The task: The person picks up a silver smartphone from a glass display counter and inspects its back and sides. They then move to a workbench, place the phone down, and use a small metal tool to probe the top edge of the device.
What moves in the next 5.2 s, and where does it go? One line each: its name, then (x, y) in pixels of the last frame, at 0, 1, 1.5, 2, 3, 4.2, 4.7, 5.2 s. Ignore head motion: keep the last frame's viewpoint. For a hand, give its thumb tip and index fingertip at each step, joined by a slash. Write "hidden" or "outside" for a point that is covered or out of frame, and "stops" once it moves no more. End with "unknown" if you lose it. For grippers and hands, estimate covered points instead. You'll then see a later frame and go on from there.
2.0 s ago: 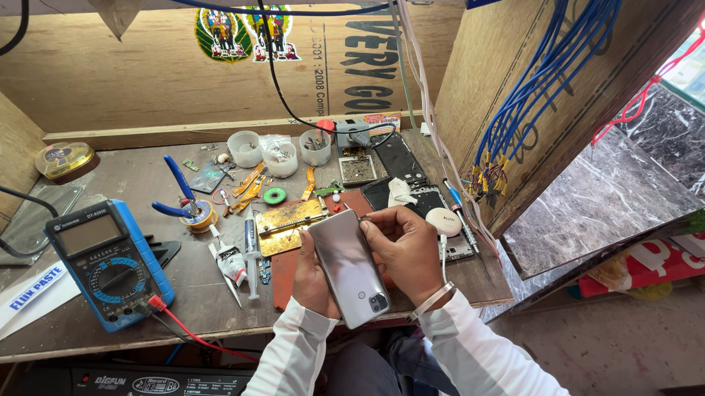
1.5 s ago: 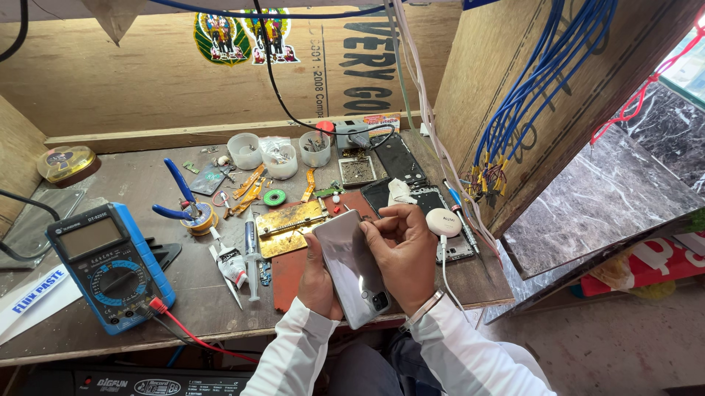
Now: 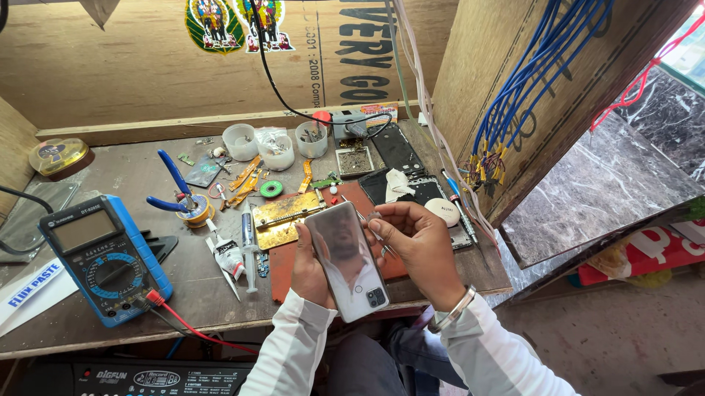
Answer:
small thin metal pry tool: (371, 218) (366, 232) (366, 231) (362, 222) (363, 222) (359, 205) (364, 202) (366, 204)
right hand: (377, 225)/(375, 215) (366, 239)/(383, 215) (367, 238)/(381, 222) (362, 228)/(373, 223) (366, 232)/(380, 214) (361, 209)/(375, 214) (365, 206)/(388, 200) (367, 206)/(385, 199)

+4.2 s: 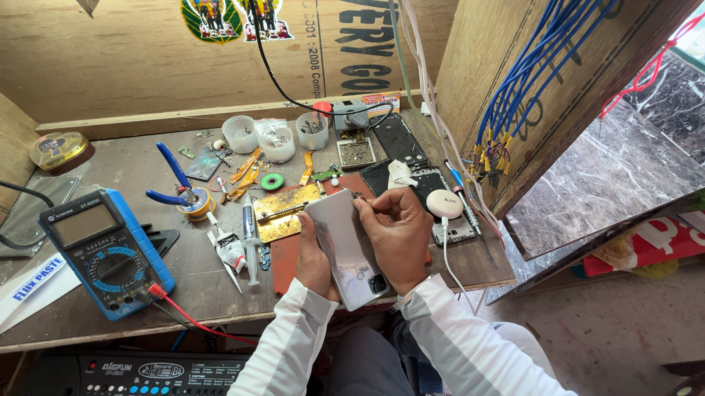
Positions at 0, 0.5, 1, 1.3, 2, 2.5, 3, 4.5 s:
silver smartphone: (347, 250) (348, 252) (348, 255) (349, 254) (353, 259) stops
small thin metal pry tool: (358, 197) (363, 194) (365, 196) (374, 189) (375, 193) (376, 191) (374, 197) (378, 198)
left hand: (298, 215)/(349, 207) (293, 214)/(363, 210) (294, 214)/(362, 208) (294, 216)/(362, 204) (316, 220)/(362, 205) (319, 220)/(365, 208) (323, 220)/(367, 209) (325, 221)/(368, 211)
right hand: (360, 201)/(374, 206) (364, 198)/(388, 192) (366, 199)/(385, 190) (376, 196)/(389, 181) (382, 197)/(375, 185) (384, 197)/(378, 184) (378, 197)/(372, 192) (384, 199)/(379, 195)

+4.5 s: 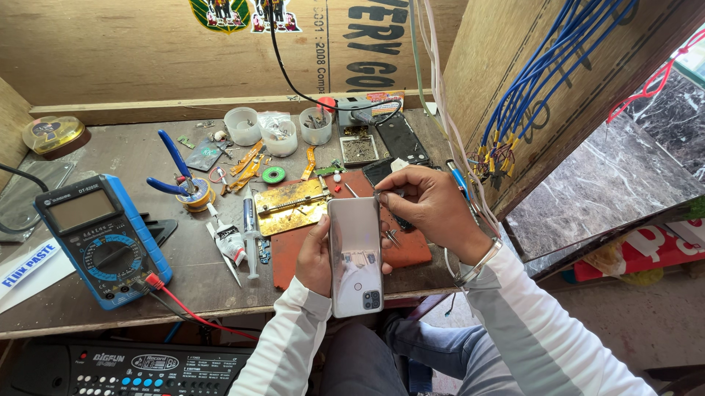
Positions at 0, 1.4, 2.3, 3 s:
right hand: (384, 196)/(379, 192) (388, 199)/(381, 193) (387, 202)/(397, 182) (390, 194)/(382, 191)

